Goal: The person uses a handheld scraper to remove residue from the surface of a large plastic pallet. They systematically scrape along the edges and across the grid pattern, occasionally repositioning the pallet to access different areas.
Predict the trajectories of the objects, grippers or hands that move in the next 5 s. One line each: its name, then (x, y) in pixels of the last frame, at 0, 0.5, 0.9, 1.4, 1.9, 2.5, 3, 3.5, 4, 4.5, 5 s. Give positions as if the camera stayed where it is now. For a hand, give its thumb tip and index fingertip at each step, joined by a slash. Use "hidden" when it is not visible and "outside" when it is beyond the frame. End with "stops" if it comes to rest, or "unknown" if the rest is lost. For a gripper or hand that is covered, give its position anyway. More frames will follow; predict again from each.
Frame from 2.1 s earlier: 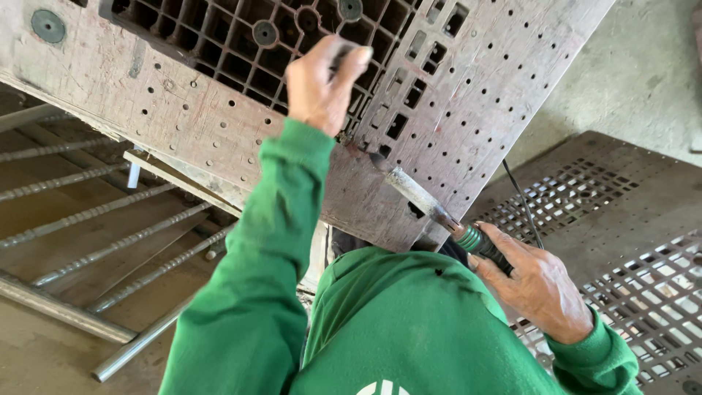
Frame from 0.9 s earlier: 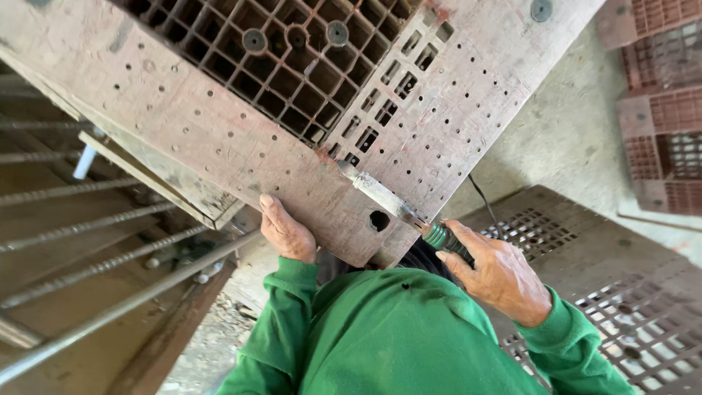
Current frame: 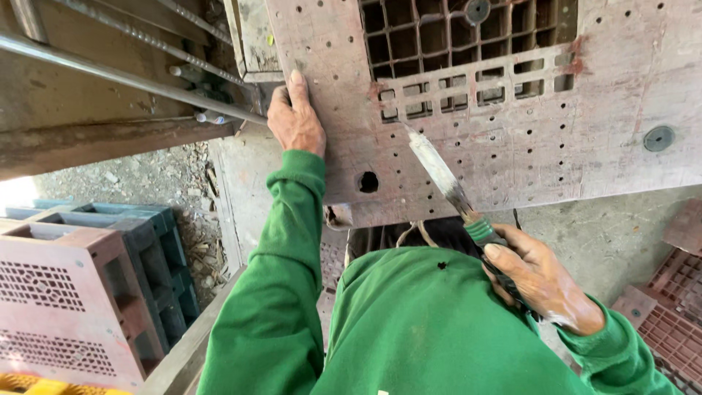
soldering iron scraper with green and black handle: (458, 200) (442, 184) (427, 177) (421, 180) (422, 179) (459, 197) (425, 185) (414, 178) stops
left hand: (295, 74)/(303, 93) (292, 70)/(302, 89) (292, 43)/(269, 40) (297, 41)/(279, 42) (302, 44)/(291, 47) (295, 36)/(269, 35) stops
right hand: (489, 251)/(475, 234) (463, 242)/(463, 218) (439, 243)/(453, 217) (435, 246)/(447, 215) (437, 245)/(451, 215) (451, 271)/(469, 235) (453, 242)/(432, 234) (445, 228)/(415, 227) (453, 235)/(420, 235) stops

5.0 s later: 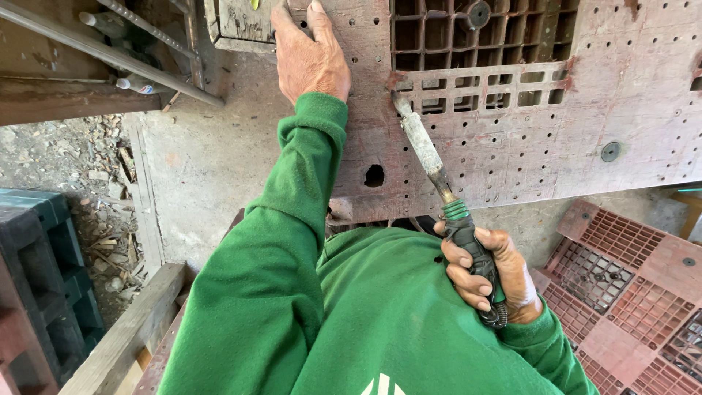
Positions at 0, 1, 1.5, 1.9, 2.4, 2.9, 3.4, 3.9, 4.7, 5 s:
soldering iron scraper with green and black handle: (440, 180) (439, 179) (438, 167) (434, 166) (448, 152) (442, 187) (429, 183) (429, 184) (440, 195) (444, 183)
left hand: (315, 7)/outside (315, 6)/(282, 0) (315, 8)/(283, 2) (315, 6)/(285, 2) outside/(281, 2) outside outside outside outside outside/(303, 1)
right hand: (482, 229)/(439, 229) (482, 225)/(439, 226) (479, 215)/(436, 215) (478, 214)/(436, 216) (476, 214)/(437, 207) (475, 238)/(431, 232) (447, 244)/(417, 230) (430, 256)/(456, 210) (476, 247)/(448, 255) (489, 229)/(470, 255)

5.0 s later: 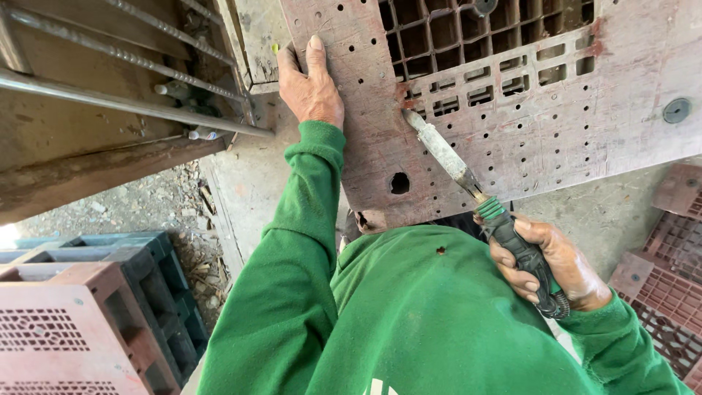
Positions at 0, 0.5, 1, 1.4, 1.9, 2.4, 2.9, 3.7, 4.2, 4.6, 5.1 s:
soldering iron scraper with green and black handle: (468, 181) (475, 165) (459, 181) (478, 203) (491, 206) (526, 205) (659, 256) outside outside outside outside
left hand: (312, 39)/(308, 43) (312, 40)/(309, 45) (311, 45)/(305, 45) (311, 100)/(317, 95) (351, 208)/(347, 183) (349, 197)/(341, 173) (407, 201)/(383, 178) outside outside outside outside
right hand: (523, 222)/(508, 250) (528, 202)/(503, 218) (516, 216)/(473, 223) (491, 281)/(471, 235) (486, 282)/(477, 232) (519, 277)/(505, 267) (615, 318)/(607, 273) outside outside outside outside

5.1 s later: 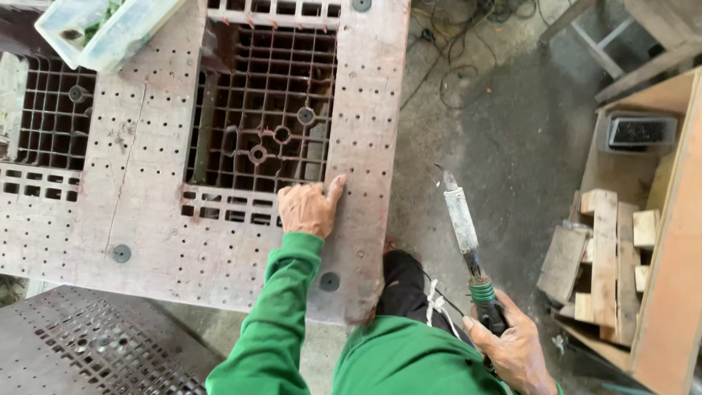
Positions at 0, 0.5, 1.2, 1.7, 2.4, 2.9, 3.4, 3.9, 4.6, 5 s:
soldering iron scraper with green and black handle: (472, 260) (502, 141) outside outside outside outside outside outside outside outside
left hand: (344, 179)/(322, 201) (347, 151)/(319, 148) (427, 4)/outside outside outside outside outside outside outside outside
right hand: (466, 321)/(474, 300) (515, 197)/(516, 174) outside outside outside outside outside outside outside outside

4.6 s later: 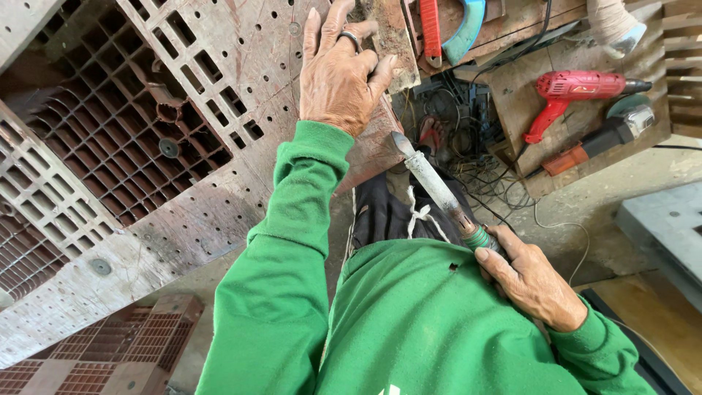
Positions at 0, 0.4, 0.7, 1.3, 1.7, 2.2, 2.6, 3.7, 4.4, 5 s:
soldering iron scraper with green and black handle: (457, 215) (461, 211) (464, 205) (467, 211) (466, 210) (468, 209) (467, 211) (449, 224) (441, 228) (448, 219)
left hand: (392, 59)/(368, 72) (386, 59)/(368, 62) (402, 73)/(373, 80) (401, 66)/(376, 69) (399, 66)/(375, 70) (400, 64)/(379, 68) (399, 68)/(377, 72) (416, 56)/(381, 70) (415, 57)/(383, 71) (411, 63)/(379, 77)
right hand: (480, 254)/(480, 242) (486, 249)/(489, 235) (488, 242)/(494, 229) (494, 251)/(487, 244) (493, 248)/(485, 245) (490, 250)/(497, 258) (485, 251)/(489, 250) (461, 266)/(461, 272) (454, 268)/(452, 267) (466, 262)/(460, 243)

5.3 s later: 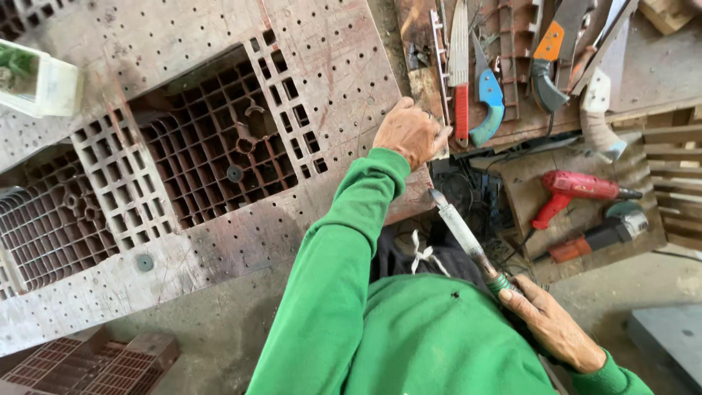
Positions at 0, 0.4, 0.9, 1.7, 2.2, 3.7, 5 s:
soldering iron scraper with green and black handle: (480, 259) (484, 258) (480, 261) (479, 268) (480, 266) (474, 272) (499, 255)
left hand: (449, 135)/(424, 143) (451, 133)/(424, 140) (453, 130)/(427, 139) (452, 129)/(426, 136) (454, 129)/(426, 139) (454, 129)/(428, 138) (425, 220)/(397, 165)
right hand: (505, 295)/(499, 294) (511, 288)/(506, 290) (504, 294)/(501, 287) (502, 300)/(499, 309) (502, 300)/(497, 302) (494, 305)/(486, 312) (531, 285)/(528, 289)

